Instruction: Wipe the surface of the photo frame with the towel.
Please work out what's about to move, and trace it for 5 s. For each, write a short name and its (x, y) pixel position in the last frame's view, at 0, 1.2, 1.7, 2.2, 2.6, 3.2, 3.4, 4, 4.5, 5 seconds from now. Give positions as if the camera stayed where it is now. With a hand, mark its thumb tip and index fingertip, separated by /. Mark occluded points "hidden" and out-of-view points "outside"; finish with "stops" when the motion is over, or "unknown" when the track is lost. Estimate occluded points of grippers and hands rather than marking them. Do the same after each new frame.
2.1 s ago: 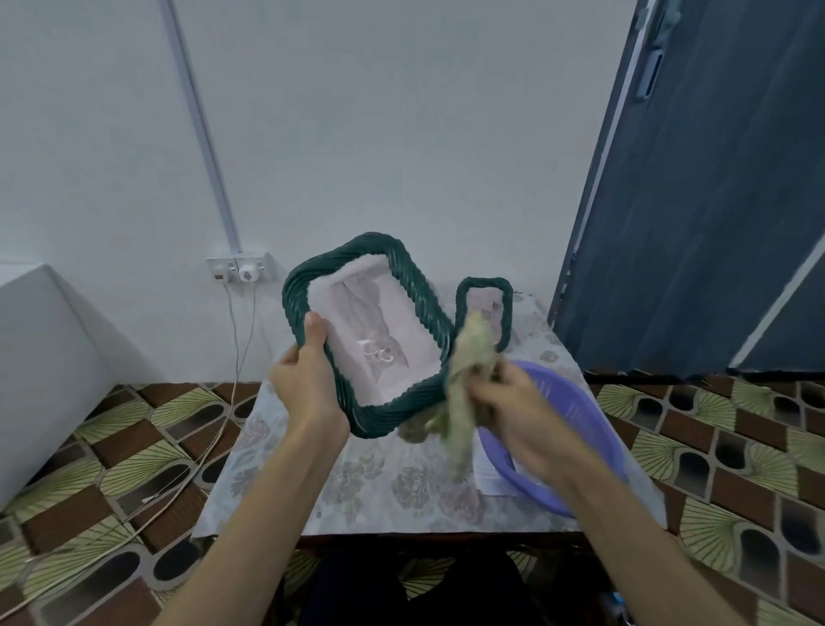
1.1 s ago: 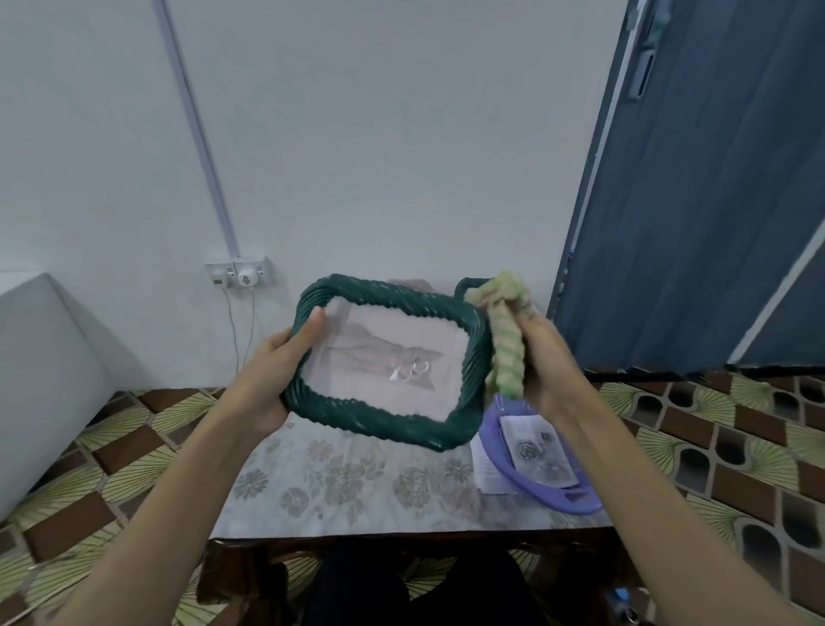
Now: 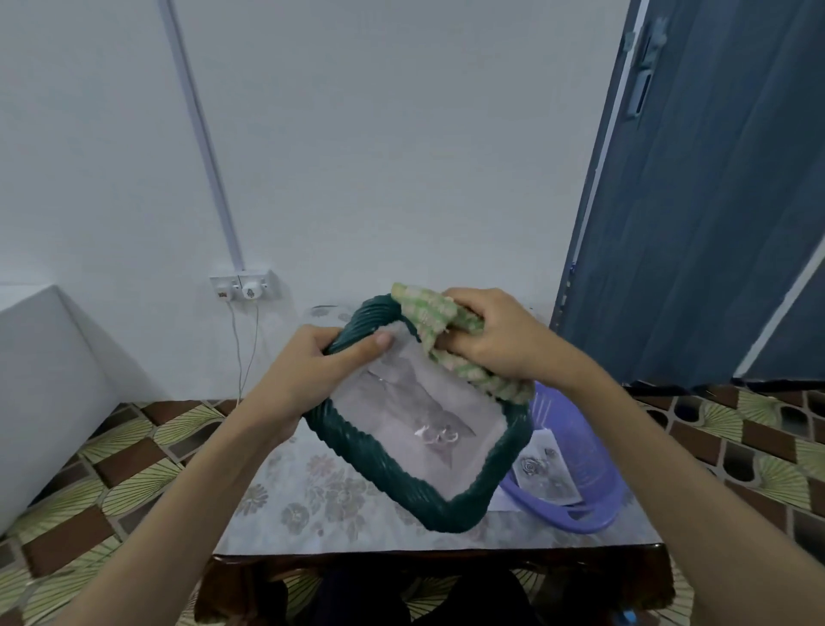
green photo frame with cat picture: (416, 413) (380, 427) (387, 416) (369, 432) (394, 379) (401, 362) (406, 367) (386, 361) (388, 378) (398, 381)
green checked towel: (445, 333) (455, 333) (498, 293) (461, 351) (485, 319) (503, 335) (449, 344) (481, 348) (379, 369) (381, 378)
left hand: (395, 330)/(356, 374) (408, 346)/(385, 345) (401, 335)/(390, 332) (385, 343)/(382, 345) (381, 331)/(387, 342) (339, 314)/(360, 332) (359, 315)/(361, 340) (323, 301)/(332, 329) (342, 320)/(378, 341) (344, 322)/(370, 348)
right hand: (433, 333)/(436, 326) (431, 312)/(430, 315) (492, 274)/(485, 285) (448, 333)/(436, 331) (480, 291)/(472, 304) (497, 305)/(507, 289) (454, 341)/(442, 311) (483, 334)/(464, 318) (386, 384)/(372, 364) (409, 399)/(388, 388)

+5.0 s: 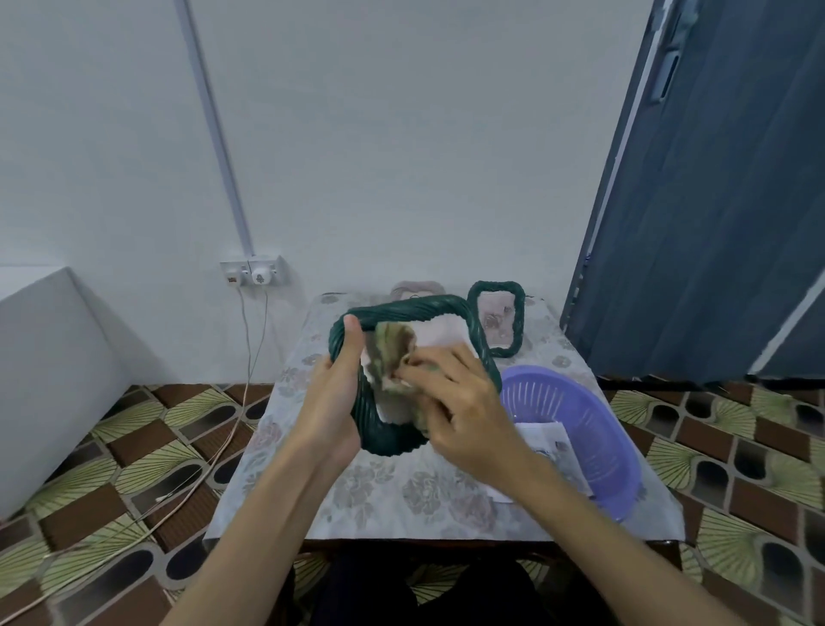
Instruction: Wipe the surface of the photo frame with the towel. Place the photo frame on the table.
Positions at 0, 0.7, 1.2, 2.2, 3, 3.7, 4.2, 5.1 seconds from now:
green photo frame with cat picture: (412, 372) (378, 387) (385, 398) (377, 430) (384, 417) (333, 389) (331, 365) (345, 309)
green checked towel: (394, 368) (418, 365) (408, 361) (399, 335) (439, 366) (415, 410) (396, 430) hidden
left hand: (358, 310)/(383, 337) (331, 324)/(343, 345) (365, 343)/(400, 357) (341, 341)/(365, 413) (315, 345)/(356, 388) (316, 345)/(312, 369) (316, 322)/(331, 343) (319, 280)/(333, 287)
right hand: (424, 390)/(402, 378) (431, 380)/(415, 371) (412, 329)/(418, 335) (403, 317)/(402, 334) (434, 353)/(440, 361) (423, 382)/(423, 398) (362, 357)/(373, 351) (362, 320)/(365, 312)

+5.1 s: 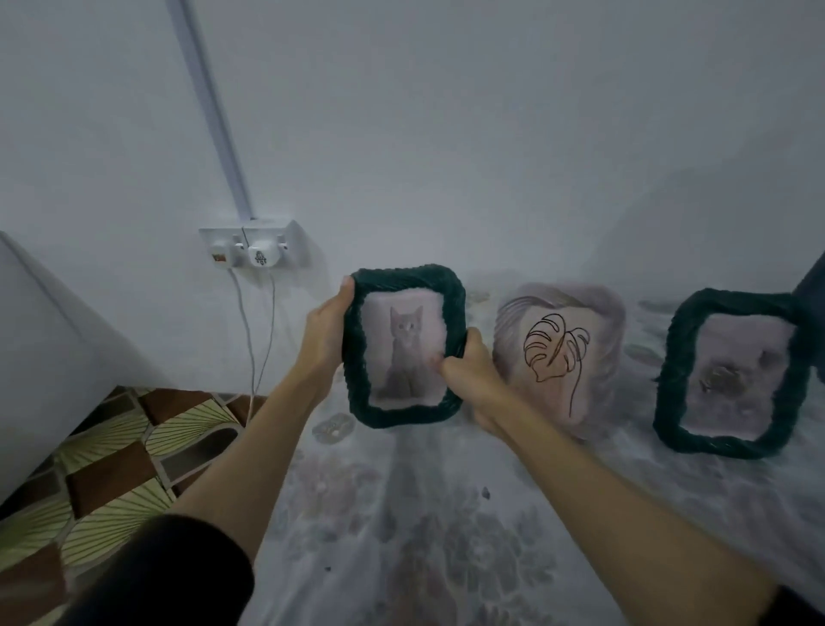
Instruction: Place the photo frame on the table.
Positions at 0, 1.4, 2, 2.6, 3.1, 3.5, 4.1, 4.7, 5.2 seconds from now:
left hand: (351, 273)/(378, 289) outside unknown
right hand: (437, 360)/(441, 340) outside unknown

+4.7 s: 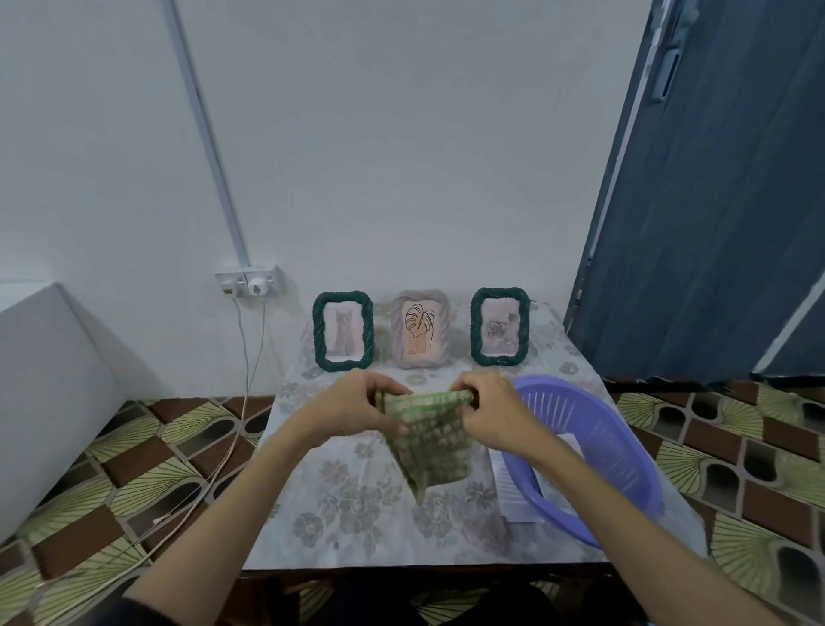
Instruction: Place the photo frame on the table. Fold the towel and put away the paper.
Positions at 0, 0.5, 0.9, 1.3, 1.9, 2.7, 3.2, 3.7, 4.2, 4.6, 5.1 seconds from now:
green checked towel: (429, 436) (412, 425) (394, 424) (353, 434) (301, 479) stops
purple plastic basket: (583, 454) (583, 454) (583, 454) (583, 454) (583, 454) (581, 453) (608, 441) (580, 453) stops
paper with rose print: (557, 475) (557, 475) (557, 475) (557, 475) (557, 475) (557, 475) (557, 475) (570, 458) (559, 472) (554, 479) (492, 424)
white lined paper sheet: (512, 493) (512, 493) (512, 493) (512, 493) (512, 493) (508, 485) (518, 471) (540, 407) (563, 480) hidden hidden
left hand: (409, 431)/(415, 402) (392, 385)/(390, 378) (376, 407)/(385, 403) (342, 446)/(335, 416) (283, 483)/(269, 444) (503, 502)/(496, 511) (522, 498)/(514, 496) (535, 421)/(538, 419) (589, 455)/(561, 442) (553, 451)/(541, 453) (487, 403)/(497, 391)
right hand: (459, 402)/(446, 391) (437, 375)/(438, 377) (413, 413)/(411, 404) (368, 447)/(380, 421) (319, 484)/(329, 464) (555, 514)/(563, 518) (587, 485)/(614, 495) (558, 437)/(545, 447) (572, 444)/(577, 453) (572, 456)/(566, 456) (519, 414)/(515, 402)

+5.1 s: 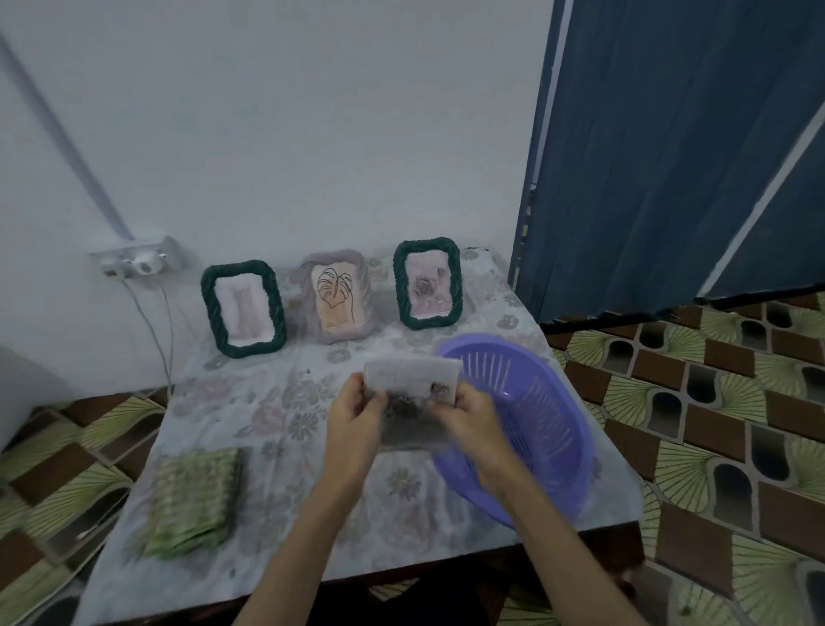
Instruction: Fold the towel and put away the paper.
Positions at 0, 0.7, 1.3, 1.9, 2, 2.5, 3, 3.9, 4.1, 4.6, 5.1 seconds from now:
purple plastic basket: (516, 426) (516, 426) (516, 426) (504, 435) (505, 433) (501, 441) (514, 448) stops
paper with rose print: (411, 403) (369, 448) (377, 417) (517, 374) (508, 394) (487, 440) (499, 446) (499, 446) (499, 446) hidden hidden
left hand: (382, 394)/(392, 379) (324, 456)/(337, 447) (333, 439)/(349, 431) (444, 428)/(439, 419) (440, 427)/(431, 414) (432, 432)/(418, 417) (402, 373)/(389, 370) (409, 319)/(401, 307) (411, 323)/(400, 307) (258, 306)/(252, 297) (232, 351)/(230, 336)
right hand: (424, 401)/(419, 386) (362, 463)/(368, 436) (392, 450)/(382, 416) (545, 381)/(538, 356) (535, 394)/(521, 379) (499, 428)/(502, 418) (481, 368)/(487, 372) (437, 308)/(446, 289) (437, 310)/(446, 291) (323, 311)/(319, 306) (267, 345)/(272, 320)

